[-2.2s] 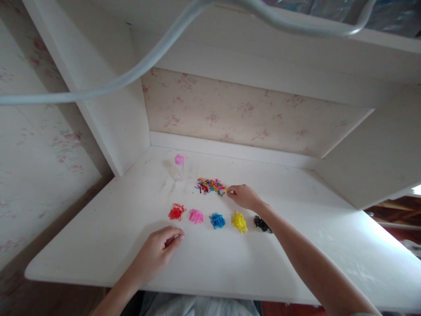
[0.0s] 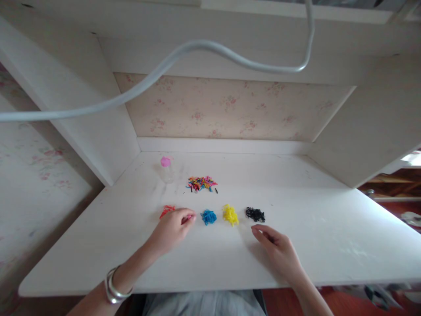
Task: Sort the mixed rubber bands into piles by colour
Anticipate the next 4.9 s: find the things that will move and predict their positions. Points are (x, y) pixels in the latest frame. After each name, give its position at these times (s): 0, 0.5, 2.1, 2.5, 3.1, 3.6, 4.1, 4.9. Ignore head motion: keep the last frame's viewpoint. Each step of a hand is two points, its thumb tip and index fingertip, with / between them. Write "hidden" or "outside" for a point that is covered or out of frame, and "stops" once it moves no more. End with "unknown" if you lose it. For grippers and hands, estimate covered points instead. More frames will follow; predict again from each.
left hand: (195, 217)/(197, 219) (220, 191)/(217, 191) (187, 203)/(187, 206) (159, 233)/(162, 239) (159, 235)/(162, 243) stops
right hand: (256, 230)/(252, 230) (268, 236)/(263, 233) (258, 227)/(253, 226) (215, 194)/(214, 192) (213, 186)/(214, 189) (218, 187)/(216, 188) (217, 187)/(216, 188) (215, 185)/(214, 183)

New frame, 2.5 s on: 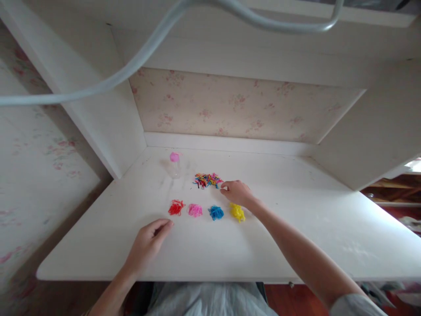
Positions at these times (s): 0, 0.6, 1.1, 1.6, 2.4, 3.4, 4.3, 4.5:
left hand: (172, 226)/(174, 232) (171, 228)/(174, 236) (172, 227)/(175, 235) (173, 228)/(176, 235) (173, 228)/(175, 235) (173, 228)/(176, 235) (174, 226)/(176, 235) (188, 214)/(190, 219)
right hand: (223, 191)/(222, 189) (221, 183)/(221, 186) (225, 185)/(223, 185) (225, 184)/(223, 185) (222, 182)/(220, 181) (230, 181)/(230, 185) (225, 181)/(224, 186) (217, 178)/(219, 186)

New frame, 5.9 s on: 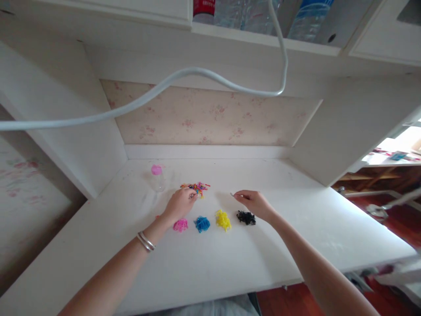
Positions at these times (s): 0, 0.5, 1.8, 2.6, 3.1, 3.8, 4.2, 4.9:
blue rubber band: (197, 195) (204, 196) (202, 216) (192, 219) (192, 219) hidden hidden hidden
black rubber band: (232, 195) (245, 204) hidden hidden hidden hidden hidden hidden
left hand: (198, 195)/(198, 198) (204, 198)/(203, 202) (202, 210)/(200, 216) (138, 246)/(143, 240) (138, 246)/(145, 240) (141, 247)/(146, 243) stops
right hand: (237, 196)/(234, 199) (247, 203)/(244, 206) (226, 212)/(221, 215) (194, 215)/(195, 215) unknown

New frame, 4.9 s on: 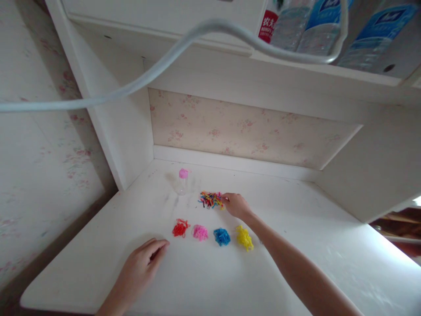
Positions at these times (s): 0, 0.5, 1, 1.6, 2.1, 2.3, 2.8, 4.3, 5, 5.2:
blue rubber band: (222, 197) (228, 198) (267, 210) (221, 224) hidden hidden hidden hidden hidden hidden
blue rubber band: hidden hidden hidden hidden hidden hidden (217, 207) (218, 226) hidden hidden
left hand: (167, 248)/(171, 244) (168, 248)/(171, 244) (170, 250)/(171, 245) (171, 248)/(174, 246) (169, 244)/(172, 241) (184, 234)/(186, 233) (218, 208)/(215, 210) (218, 223)/(216, 227) (213, 218)/(211, 224) (195, 232)/(195, 236)
right hand: (224, 198)/(221, 199) (231, 200)/(228, 202) (269, 212)/(265, 215) (225, 222)/(221, 223) (229, 215)/(224, 219) (248, 234)/(241, 239) (271, 263)/(262, 263) (272, 265)/(262, 264) (270, 264)/(261, 264) (265, 259)/(256, 259)

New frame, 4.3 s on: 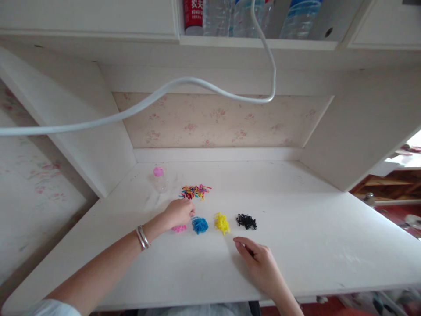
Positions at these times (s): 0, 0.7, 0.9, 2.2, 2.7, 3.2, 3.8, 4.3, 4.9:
blue rubber band: hidden hidden hidden hidden hidden hidden (185, 194) (199, 215) hidden
left hand: (193, 214)/(192, 217) (181, 209)/(182, 215) (160, 225)/(164, 229) (146, 246)/(134, 262) (146, 246)/(135, 262) stops
right hand: (238, 243)/(233, 244) (237, 243)/(232, 245) (230, 239)/(227, 241) (183, 193)/(184, 194) unknown

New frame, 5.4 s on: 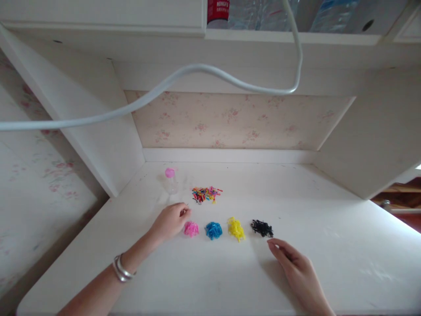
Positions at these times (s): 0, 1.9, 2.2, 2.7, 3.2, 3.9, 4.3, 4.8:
blue rubber band: hidden hidden (194, 187) (203, 193) (217, 219) stops

